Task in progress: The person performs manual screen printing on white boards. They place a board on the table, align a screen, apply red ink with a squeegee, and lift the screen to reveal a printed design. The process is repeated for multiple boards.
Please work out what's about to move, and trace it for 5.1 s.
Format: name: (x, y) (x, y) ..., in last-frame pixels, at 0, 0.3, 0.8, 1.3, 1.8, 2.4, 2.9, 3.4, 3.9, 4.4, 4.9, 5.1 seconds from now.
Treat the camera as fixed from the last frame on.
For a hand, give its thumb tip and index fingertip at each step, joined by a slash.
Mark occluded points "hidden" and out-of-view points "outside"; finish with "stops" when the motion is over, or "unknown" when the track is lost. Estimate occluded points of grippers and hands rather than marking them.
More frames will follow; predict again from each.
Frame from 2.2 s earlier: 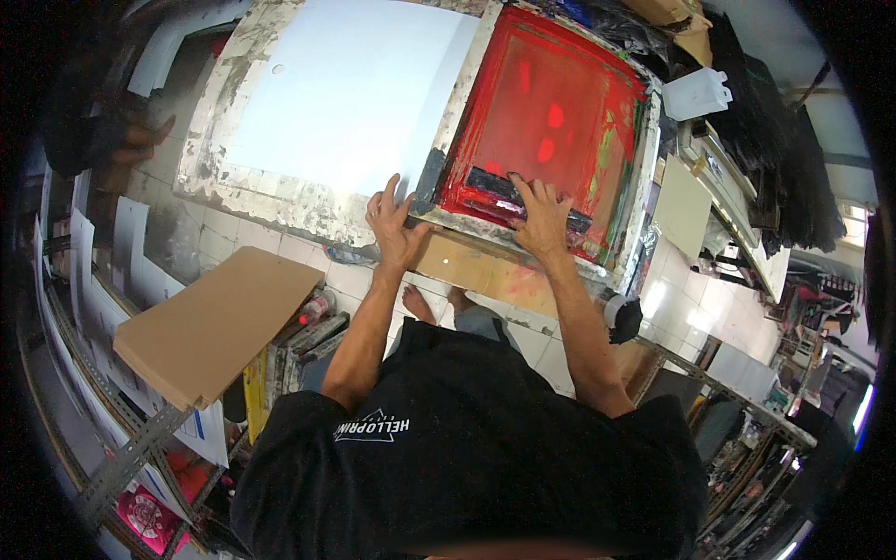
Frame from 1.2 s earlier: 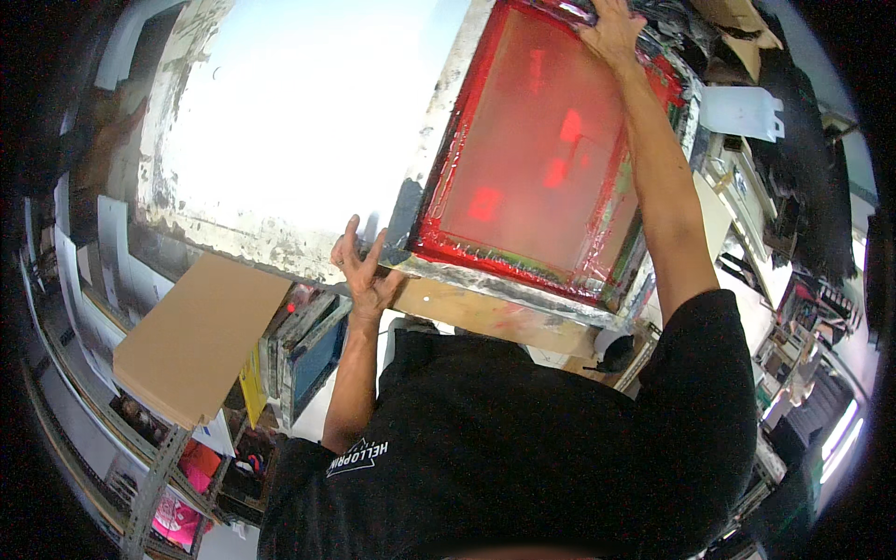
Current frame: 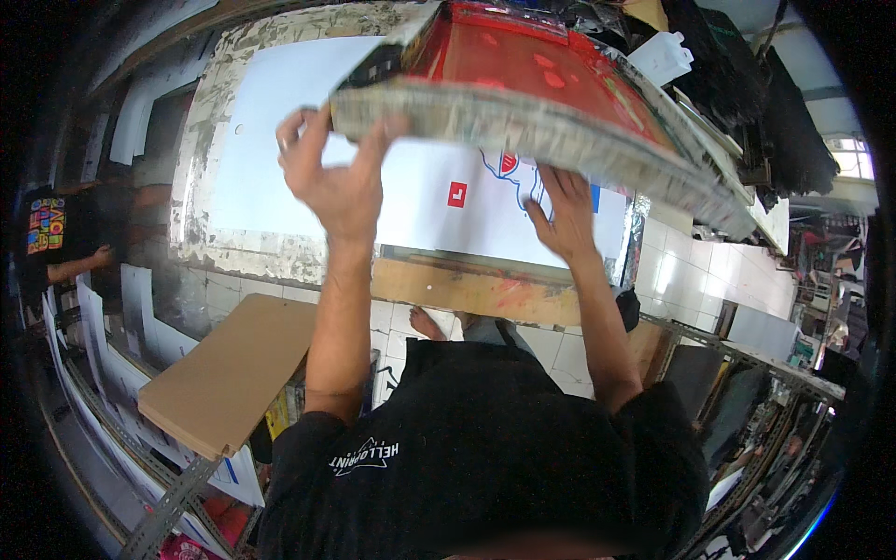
screen printing frame with red ink: (532, 95) (590, 53) (590, 39) (607, 42) (603, 42) (606, 41) (611, 40) (607, 40) (626, 39) (628, 43) (624, 33) (633, 33)
left hand: (395, 127)/(350, 108) (390, 8)/(369, 15) outside/(358, 9) outside outside outside outside outside outside (528, 163)/(515, 133) (539, 170)/(515, 147) (537, 158)/(508, 143)
right hand: (524, 203)/(534, 167) (351, 162)/(346, 98) (483, 131)/(489, 123) (527, 152)/(537, 150) (524, 153)/(534, 152) (522, 153)/(532, 152) (519, 154)/(530, 152) (521, 148)/(530, 147) (729, 170)/(782, 160) (733, 93)/(766, 70) (729, 84)/(759, 59) (729, 82)/(758, 54)

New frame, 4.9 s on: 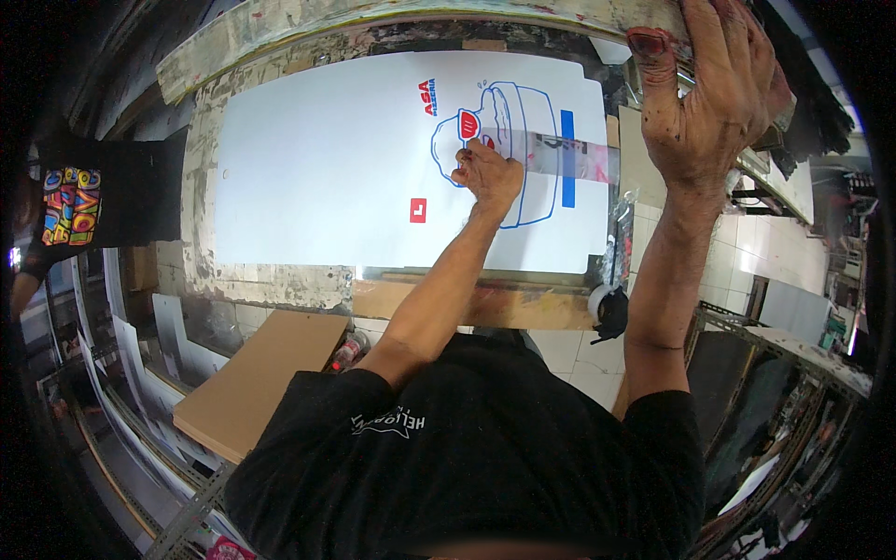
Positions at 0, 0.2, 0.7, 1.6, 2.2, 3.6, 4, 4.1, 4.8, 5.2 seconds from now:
screen printing frame with red ink: (469, 14) (477, 9) (453, 5) (446, 149) (482, 161) (471, 133) (447, 129) (450, 127) stops
ink-stained tape strip: (552, 155) (552, 154) (649, 150) (663, 184) stops
black rag: (612, 315) (612, 315) (612, 315) (612, 315) (612, 315) (517, 311) (516, 249) (504, 242) hidden hidden
left hand: (507, 169)/(479, 149) (502, 157)/(470, 147) (675, 202)/(690, 152) (376, 280)/(306, 241) (355, 265)/(327, 241) (299, 187)/(269, 162) (314, 213)/(267, 185) (317, 216)/(272, 188) (318, 240)/(268, 212) (316, 240)/(267, 214)
right hand: (636, 23)/outside (633, 19)/outside outside (539, 269)/(564, 232) (530, 280)/(549, 251) (512, 308)/(511, 290) (545, 248)/(526, 222) (544, 229)/(525, 206) (516, 128)/(494, 107) (518, 121)/(495, 99)

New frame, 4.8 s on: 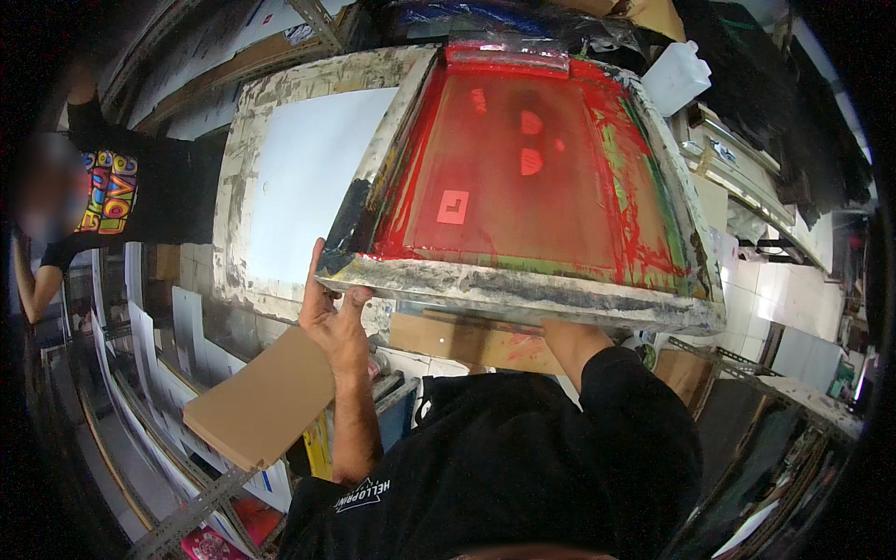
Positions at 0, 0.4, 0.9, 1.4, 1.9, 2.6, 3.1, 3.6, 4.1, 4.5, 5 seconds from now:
screen printing frame with red ink: (518, 175) (518, 176) (530, 187) (532, 195) (519, 205) (519, 202) (522, 201) (522, 205) stops
black rag: hidden hidden (572, 342) (643, 340) (639, 352) stops
left hand: (375, 282)/(321, 242) (372, 280)/(318, 244) (363, 258)/(324, 227) (374, 258)/(364, 250) (348, 217)/(341, 202) (411, 305)/(392, 289) (419, 311)/(389, 288) (418, 312)/(385, 288) (420, 316)/(386, 289) (417, 317)/(389, 292) (382, 312)/(366, 292)
right hand: (572, 184)/(553, 161) (574, 176)/(555, 153) (606, 326)/(575, 293) (636, 340)/(672, 335) (665, 295)/(741, 252) (590, 331)/(617, 306) (573, 335)/(592, 312) (570, 337)/(587, 315) stops

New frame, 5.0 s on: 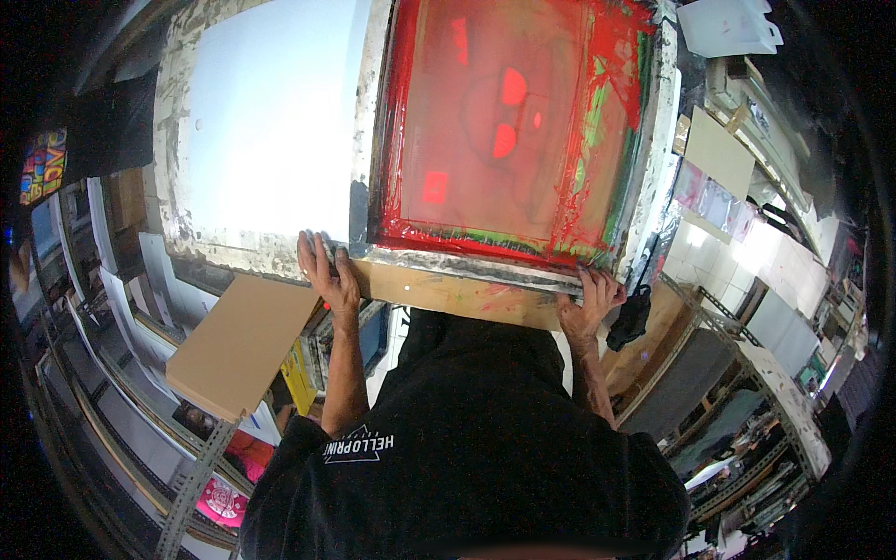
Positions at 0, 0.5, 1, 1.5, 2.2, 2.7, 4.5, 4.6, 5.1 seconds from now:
left hand: (341, 251)/(320, 232) (344, 248)/(322, 230) (341, 249)/(321, 231) (341, 250)/(321, 231) (344, 247)/(323, 231) (344, 248)/(323, 232) (346, 245)/(325, 227) (346, 245)/(324, 227) (375, 261)/(320, 237)
right hand: (558, 288)/(577, 266) (560, 289)/(580, 269) (559, 289)/(579, 271) (560, 290)/(580, 271) (563, 293)/(583, 271) (558, 291)/(584, 271) (557, 287)/(586, 265) (557, 287)/(586, 264) (562, 284)/(595, 260)

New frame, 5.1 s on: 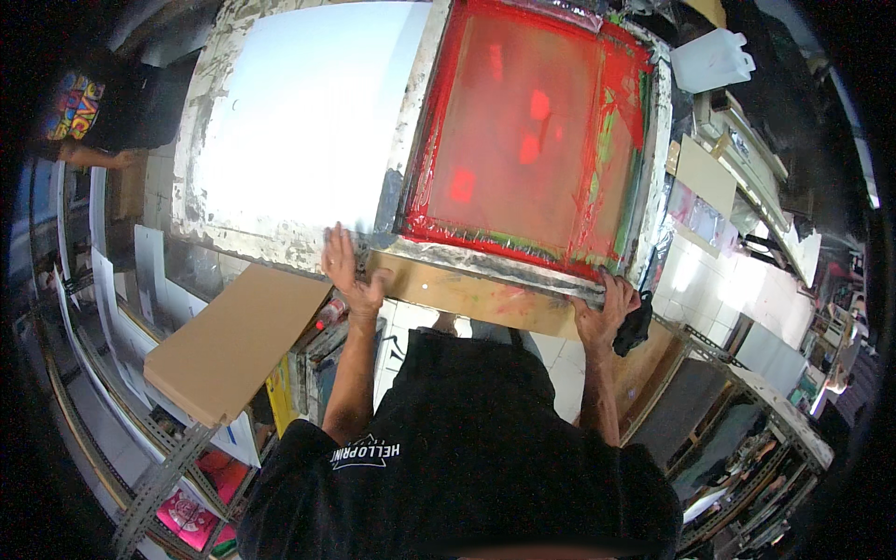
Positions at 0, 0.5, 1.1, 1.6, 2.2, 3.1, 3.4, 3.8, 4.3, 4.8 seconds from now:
screen printing frame with red ink: (529, 143) (527, 131) (517, 126) (519, 133) (525, 129) (517, 140) (519, 136) (526, 134) (655, 85) (626, 18)
squeegee: (553, 10) (553, 10) outside (529, 70) (497, 216) (534, 15) outside outside hidden hidden
left hand: (393, 261)/(343, 228) (421, 254)/(373, 225) (426, 263)/(380, 225) (426, 250)/(382, 217) (419, 236)/(385, 208) (411, 253)/(385, 226) (408, 253)/(379, 226) (397, 244)/(360, 220) (362, 165)/(304, 131) (281, 299)/(257, 298)
right hand: (569, 295)/(600, 270) (585, 245)/(616, 194) outside (533, 77)/(522, 54) (502, 224)/(492, 173) (541, 29)/outside (536, 10)/outside (576, 150)/(580, 68) (730, 176)/(779, 113) (751, 144)/(806, 91)

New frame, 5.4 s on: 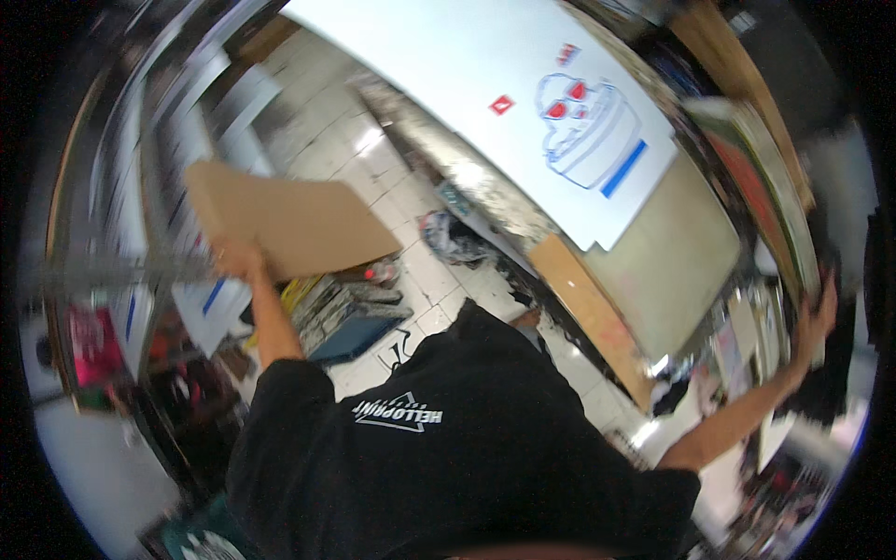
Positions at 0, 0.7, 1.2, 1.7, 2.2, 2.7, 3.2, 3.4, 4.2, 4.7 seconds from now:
screen printing frame with red ink: (763, 189) (757, 205) (755, 206) (770, 206) hidden hidden hidden hidden (776, 195) (797, 200)
stack of brown cardboard sheets: (287, 224) (277, 226) (282, 212) (293, 215) (307, 240) stops
white paper printed MORE THAN: hidden hidden hidden hidden hidden hidden hidden hidden (587, 158) (673, 256)
left hand: (248, 234)/(217, 237) (284, 223)/(258, 205) (263, 204)/(255, 195) (256, 226)/(239, 218) (488, 235)/(470, 223) (481, 197)/(463, 194) (468, 168)/(465, 168) (448, 170)/(447, 170) (628, 227)/(647, 228) (611, 261)/(619, 269)

